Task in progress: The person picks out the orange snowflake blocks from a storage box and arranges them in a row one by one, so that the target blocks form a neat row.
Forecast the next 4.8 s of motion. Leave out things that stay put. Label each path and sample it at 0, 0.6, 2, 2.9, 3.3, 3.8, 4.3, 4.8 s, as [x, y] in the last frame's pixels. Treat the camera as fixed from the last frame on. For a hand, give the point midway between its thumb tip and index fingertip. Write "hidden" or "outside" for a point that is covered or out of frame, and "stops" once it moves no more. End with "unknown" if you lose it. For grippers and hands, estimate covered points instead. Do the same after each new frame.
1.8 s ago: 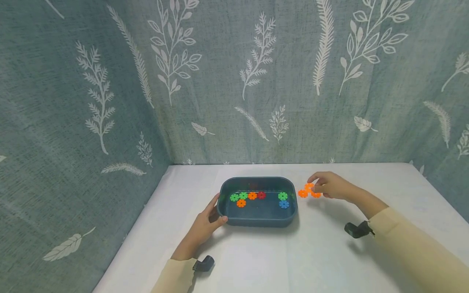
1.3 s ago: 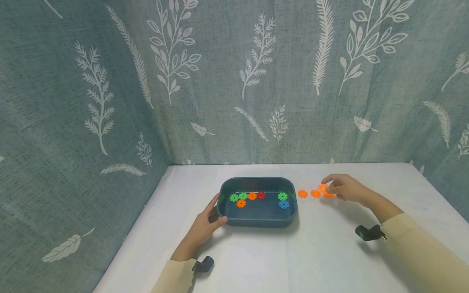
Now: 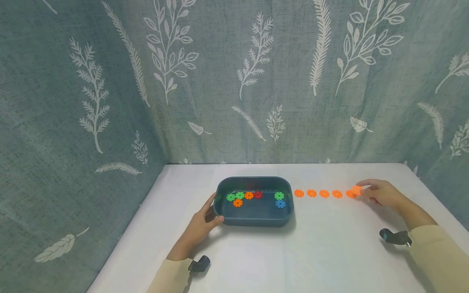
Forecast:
orange snowflake block: [356, 190] [363, 191] [365, 194] stops
right hand: [351, 188] [358, 190] [359, 196] [357, 188] [342, 181] [319, 175] [293, 177] [273, 180]

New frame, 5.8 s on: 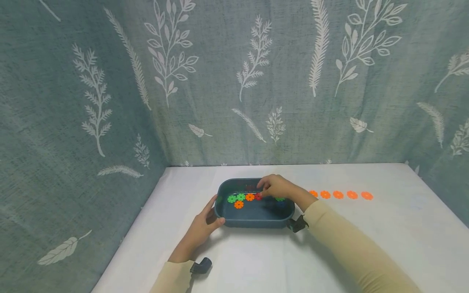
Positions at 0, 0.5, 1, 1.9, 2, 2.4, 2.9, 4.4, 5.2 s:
orange snowflake block: [250, 197] [250, 197] [249, 197] [256, 203] [256, 204] [254, 202] [258, 199] [298, 191] [323, 190]
right hand: [252, 191] [246, 199] [246, 203] [249, 204] [249, 204] [248, 203] [251, 200] [290, 191] [315, 190]

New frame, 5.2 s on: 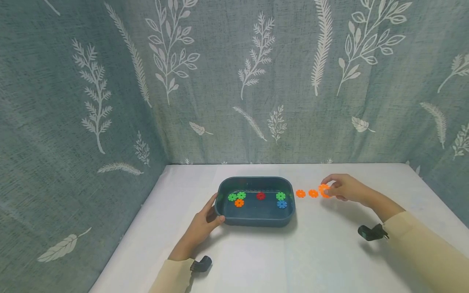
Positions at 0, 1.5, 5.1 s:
orange snowflake block: [324, 190] [361, 185] [381, 194]
right hand: [316, 189] [352, 186] [375, 193]

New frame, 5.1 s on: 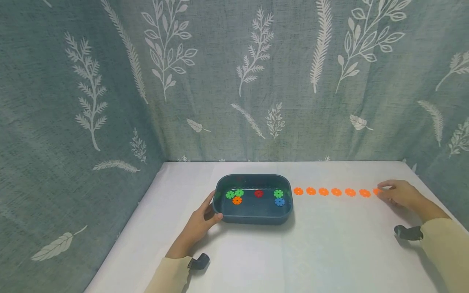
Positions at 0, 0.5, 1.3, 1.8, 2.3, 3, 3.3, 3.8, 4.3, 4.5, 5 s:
right hand: [371, 191] [352, 178] [307, 176] [289, 177] [274, 179] [265, 181] [261, 180] [255, 182] [249, 184] [246, 186] [242, 188]

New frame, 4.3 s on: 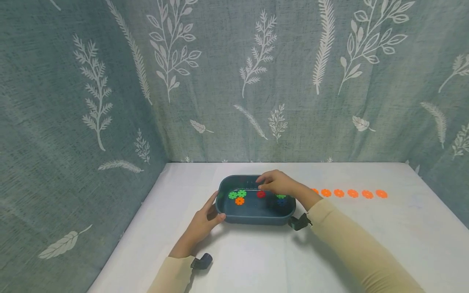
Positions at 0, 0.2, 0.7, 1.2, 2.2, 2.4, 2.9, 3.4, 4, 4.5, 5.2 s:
orange snowflake block: [240, 201] [240, 201] [240, 201] [240, 201] [239, 201] [240, 201] [244, 205] [243, 205] [243, 205] [243, 204] [249, 204]
right hand: [251, 185] [249, 186] [244, 188] [241, 193] [234, 204] [234, 204] [238, 205] [238, 205] [238, 203] [237, 203] [243, 203]

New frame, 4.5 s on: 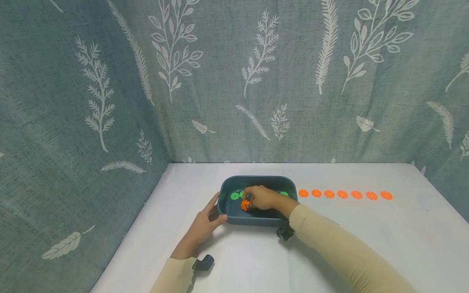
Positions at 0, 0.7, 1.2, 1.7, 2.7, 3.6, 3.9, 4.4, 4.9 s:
orange snowflake block: [245, 205] [251, 205] [258, 202] [266, 196] [285, 186] [311, 184] [323, 185] [342, 185] [363, 183]
right hand: [239, 204] [245, 204] [252, 201] [260, 195] [281, 186] [306, 183] [317, 185] [336, 185] [357, 183]

